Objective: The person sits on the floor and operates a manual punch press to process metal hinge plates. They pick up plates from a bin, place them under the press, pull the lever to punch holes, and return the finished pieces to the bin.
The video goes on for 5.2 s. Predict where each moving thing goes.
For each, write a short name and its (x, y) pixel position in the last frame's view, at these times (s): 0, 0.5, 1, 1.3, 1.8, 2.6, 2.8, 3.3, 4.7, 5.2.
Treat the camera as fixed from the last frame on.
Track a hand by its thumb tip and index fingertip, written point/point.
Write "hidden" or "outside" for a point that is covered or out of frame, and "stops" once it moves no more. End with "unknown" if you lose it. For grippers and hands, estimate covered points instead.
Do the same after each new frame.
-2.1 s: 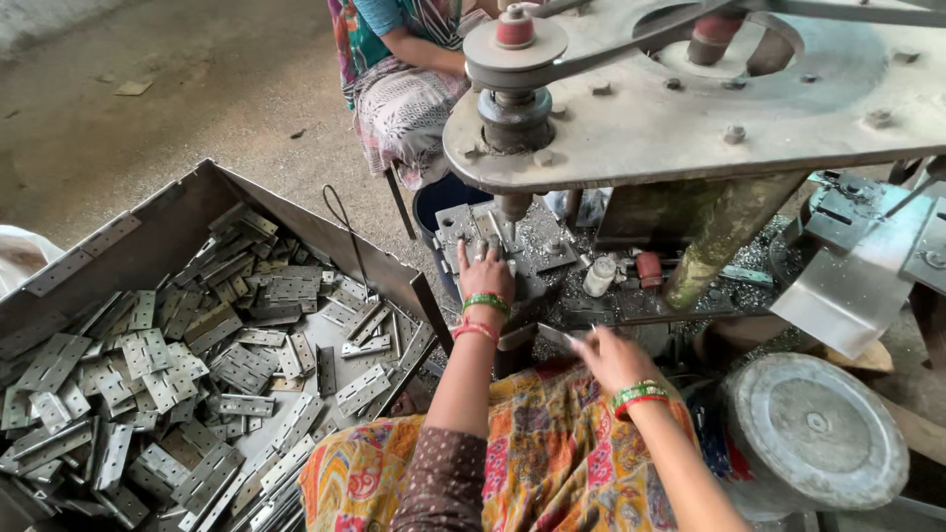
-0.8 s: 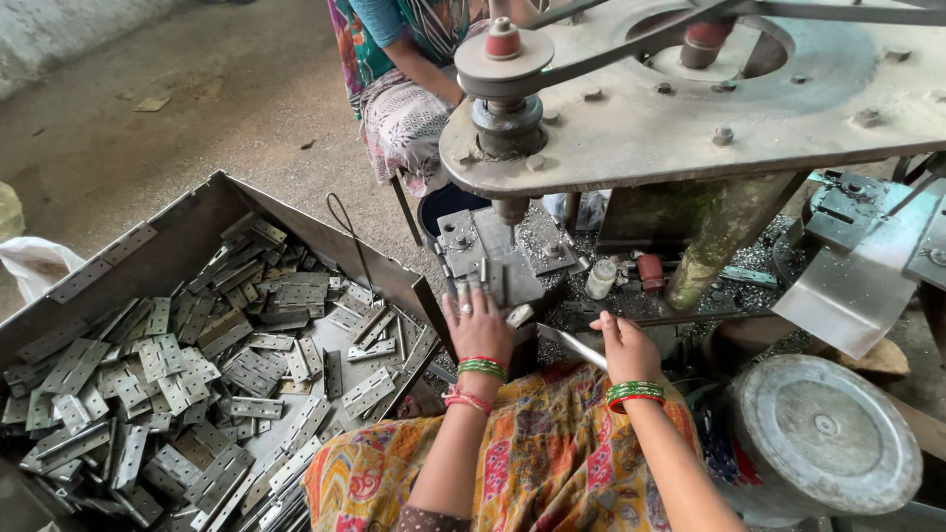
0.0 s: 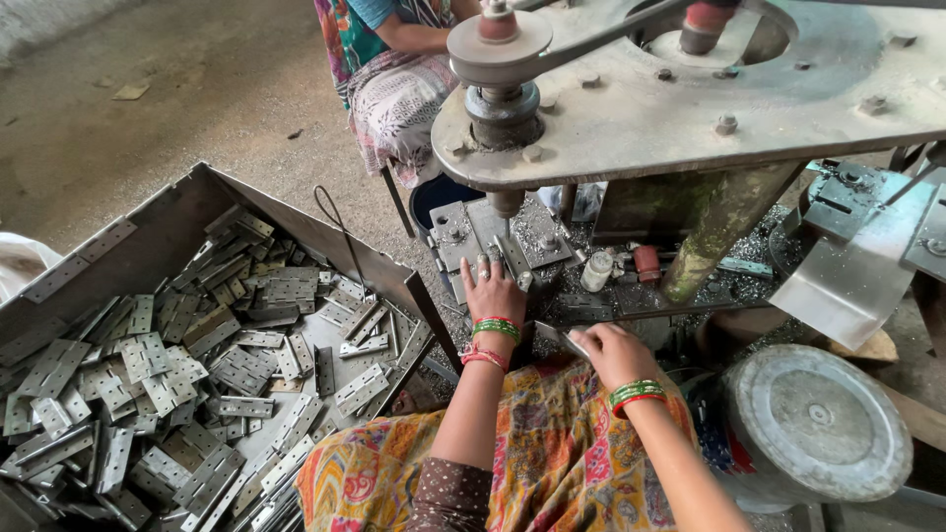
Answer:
steel press lever handle: (562, 340) (572, 354) (571, 350) (566, 342) (566, 349) (582, 364) (582, 370) (579, 368) (578, 367) (570, 346)
steel hinge plate: (501, 257) (505, 257) (496, 230) (497, 236) (494, 235) (486, 220) stops
steel hinge plate: hidden hidden hidden hidden hidden hidden (320, 370) (331, 326) (507, 262) (503, 248)
left hand: (517, 288)/(505, 276) (518, 287)/(511, 279) (511, 277)/(506, 273) (505, 269)/(498, 257) (509, 278)/(504, 266) (351, 331)/(335, 321) (335, 386)/(318, 387) (332, 347)/(321, 344) (519, 289)/(510, 279) (511, 273)/(507, 273)
right hand: (580, 337)/(591, 340) (587, 385)/(605, 381) (581, 384)/(597, 383) (571, 371)/(594, 366) (575, 373)/(595, 368) (594, 396)/(606, 371) (598, 397)/(608, 374) (600, 395)/(604, 375) (615, 395)/(620, 389) (609, 364)/(615, 369)

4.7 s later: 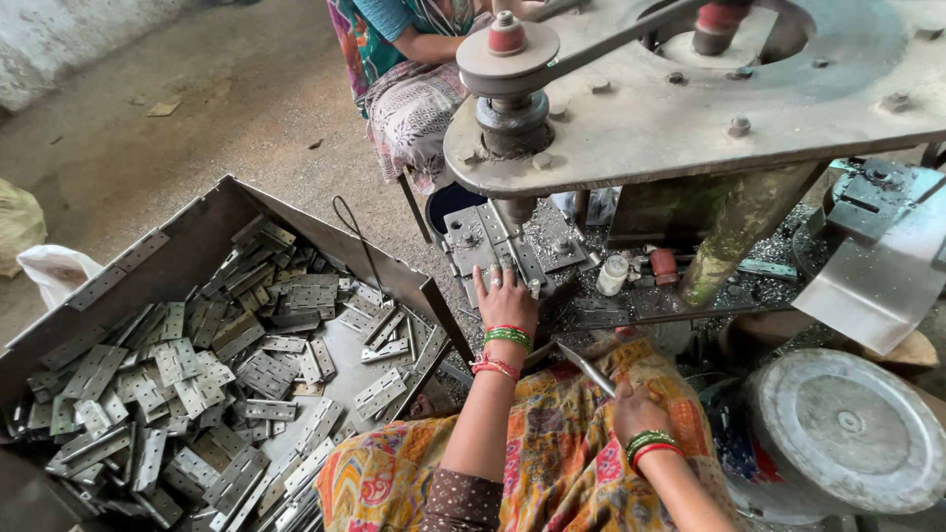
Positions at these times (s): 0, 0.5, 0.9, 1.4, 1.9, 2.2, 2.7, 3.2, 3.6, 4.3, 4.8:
steel press lever handle: (587, 369) (578, 349) (580, 346) (585, 359) (581, 364) (576, 343) (578, 342) (572, 339) (566, 345) (571, 357) (573, 372)
steel hinge plate: (513, 265) (509, 251) (506, 245) (500, 235) (495, 225) (512, 255) (516, 280) (492, 271) (505, 272) (498, 255) (498, 256)
left hand: (526, 292)/(516, 282) (517, 276)/(514, 276) (516, 280)/(515, 276) (512, 276)/(508, 266) (506, 265)/(505, 263) (534, 298)/(525, 283) (508, 297)/(502, 280) (498, 297)/(477, 274) (520, 299)/(505, 276) (510, 288)/(501, 276) (507, 282)/(503, 275)
right hand: (624, 397)/(630, 391) (617, 366)/(624, 371) (613, 369)/(620, 367) (618, 382)/(623, 383) (614, 404)/(618, 393) (589, 369)/(604, 347) (590, 358)/(604, 335) (576, 350)/(590, 339) (579, 367)/(598, 365) (576, 383)/(598, 390) (582, 391)/(601, 393)

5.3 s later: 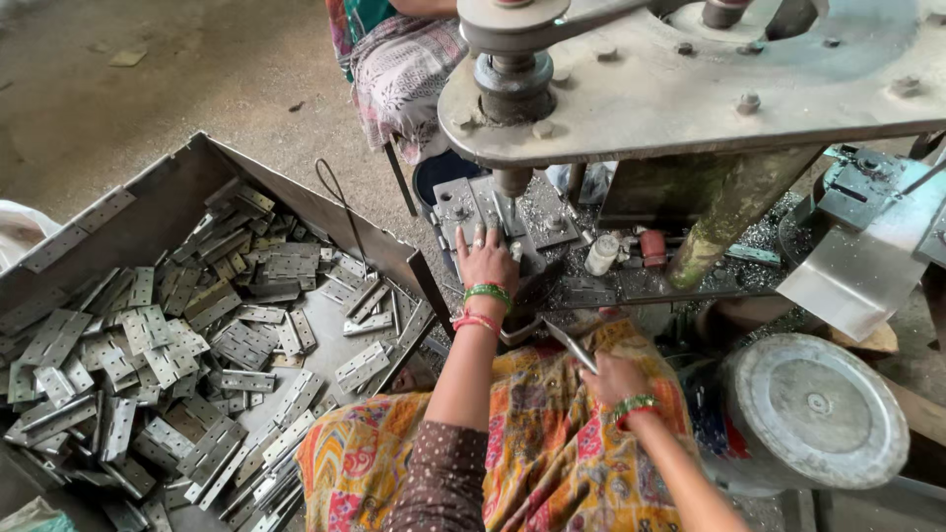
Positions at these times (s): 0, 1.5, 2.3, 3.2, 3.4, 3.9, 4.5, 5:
steel press lever handle: (572, 346) (586, 332) (579, 326) (562, 324) (563, 322) (566, 325) (567, 325) (561, 333)
tarnished steel hinge plate: hidden hidden (376, 296) (340, 376) (330, 383) (320, 401) (343, 384) (425, 335)
left hand: (509, 253)/(504, 242) (376, 304)/(361, 290) (385, 313)/(369, 294) (337, 396)/(314, 381) (330, 405)/(307, 396) (317, 422)/(292, 412) (340, 407)/(316, 394) (420, 355)/(399, 333)
right hand: (578, 366)/(596, 374) (595, 357)/(617, 354) (589, 350)/(611, 347) (576, 351)/(591, 341) (581, 350)/(595, 340) (584, 351)/(597, 341) (581, 349)/(594, 340) (577, 356)/(589, 353)

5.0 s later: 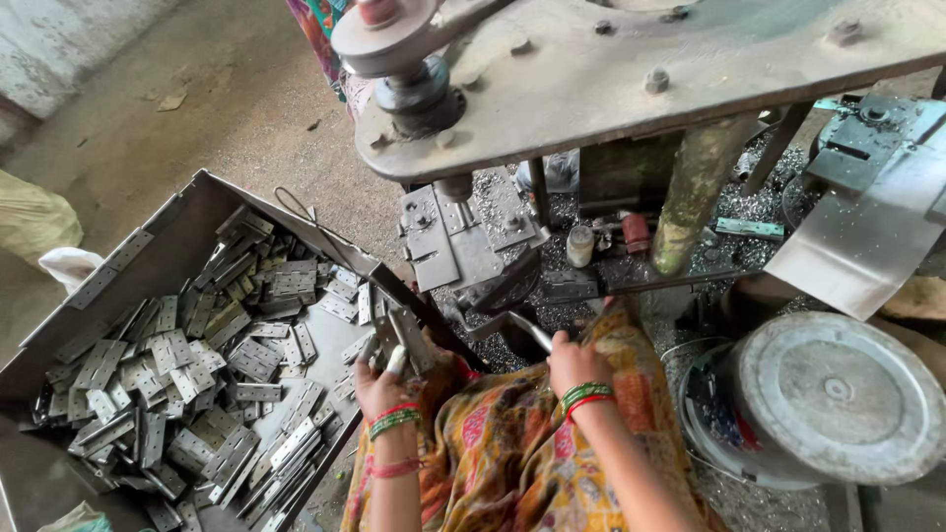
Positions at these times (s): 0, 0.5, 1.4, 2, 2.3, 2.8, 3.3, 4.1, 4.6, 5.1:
steel press lever handle: (534, 331) (531, 330) (544, 328) (554, 346) (545, 322) (542, 331) (552, 340) (545, 331) (536, 331) (534, 331)
tarnished steel hinge plate: (402, 341) (461, 250) (479, 236) (481, 238) (479, 234) (474, 235) (469, 221) (464, 216) (470, 235) (461, 249)
left hand: (397, 361)/(377, 342) (460, 268)/(438, 244) (482, 265)/(475, 251) (480, 267)/(477, 258) (482, 268)/(478, 262) (479, 273)/(479, 258) (468, 255)/(468, 247) (463, 250)/(467, 240) (476, 272)/(477, 265) (460, 271)/(462, 271)
right hand: (551, 353)/(563, 349) (547, 356)/(562, 352) (561, 357)/(579, 343) (565, 370)/(584, 363) (563, 353)/(580, 349) (556, 356)/(574, 350) (559, 364)/(579, 361) (554, 359)/(578, 352) (554, 334)/(571, 331) (554, 327)/(568, 326)

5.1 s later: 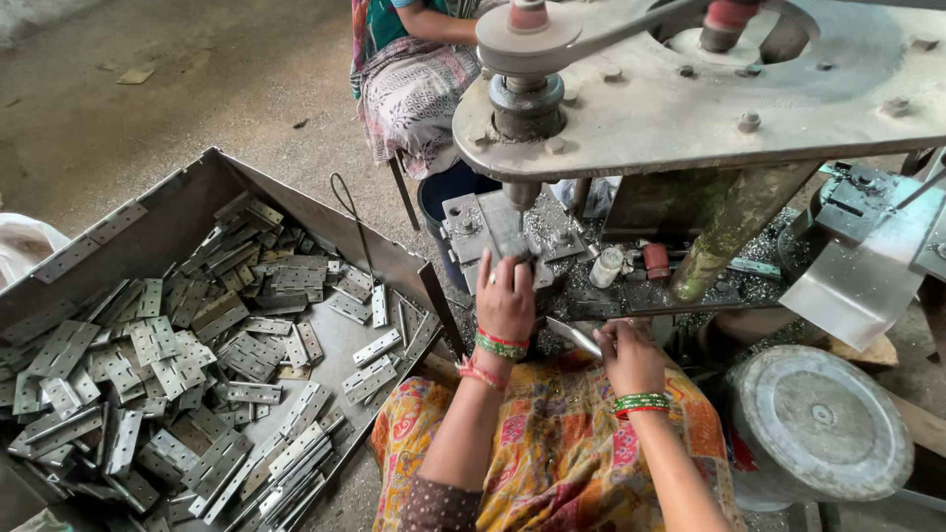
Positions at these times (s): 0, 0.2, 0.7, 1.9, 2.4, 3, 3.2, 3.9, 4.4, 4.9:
steel press lever handle: (576, 335) (576, 333) (577, 333) (577, 340) (577, 333) (576, 339) (581, 355) (596, 336) (595, 332) (587, 342)
tarnished steel hinge plate: (511, 251) (503, 255) (527, 262) (512, 234) (511, 228) (503, 218) (500, 214) stops
steel hinge plate: hidden hidden hidden hidden hidden hidden hidden (394, 325) (386, 323) (401, 293)
left hand: (525, 270)/(526, 270) (533, 276)/(533, 262) (537, 297)/(523, 269) (526, 258)/(516, 247) (512, 256)/(513, 249) (511, 258)/(512, 255) (516, 260)/(517, 255) (376, 342)/(379, 323) (380, 340)/(381, 332) (398, 312)/(387, 300)
right hand: (599, 332)/(609, 333) (600, 334)/(610, 335) (595, 341)/(607, 347) (588, 367)/(608, 371) (586, 361)/(608, 363) (588, 367)/(606, 366) (595, 372)/(611, 372) (604, 359)/(628, 358) (604, 356)/(625, 353) (599, 365)/(618, 362)

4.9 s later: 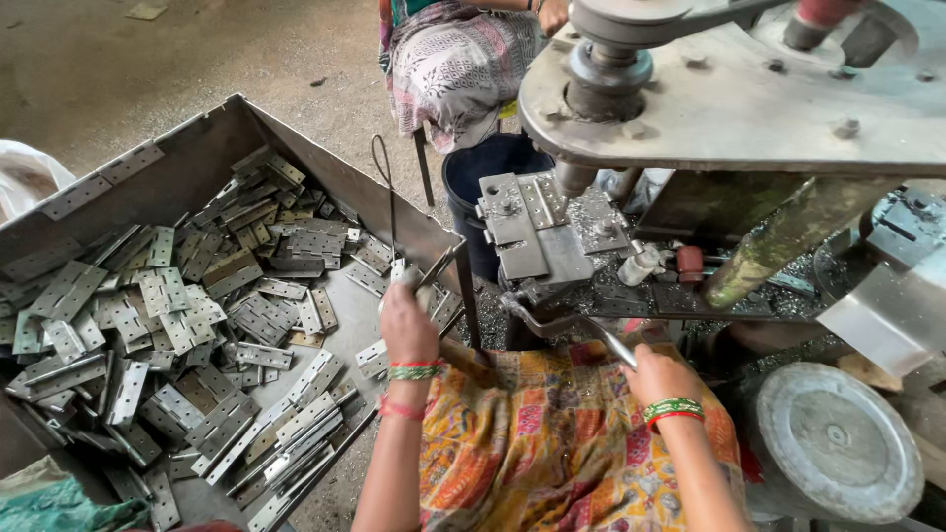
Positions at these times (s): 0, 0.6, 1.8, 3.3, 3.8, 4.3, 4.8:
steel hinge plate: (429, 275) (548, 267) (551, 241) (543, 205) (548, 211) (572, 262) (549, 242)
left hand: (423, 295)/(413, 281) (563, 297)/(539, 260) (561, 266)/(554, 253) (549, 248)/(545, 242) (557, 253)/(551, 250) (573, 277)/(570, 271) (547, 261)/(532, 237)
right hand: (624, 367)/(644, 367) (612, 366)/(632, 357) (613, 381)/(626, 384) (613, 362)/(631, 365) (608, 367)/(632, 376) (647, 328)/(655, 332) (640, 339)/(649, 341)

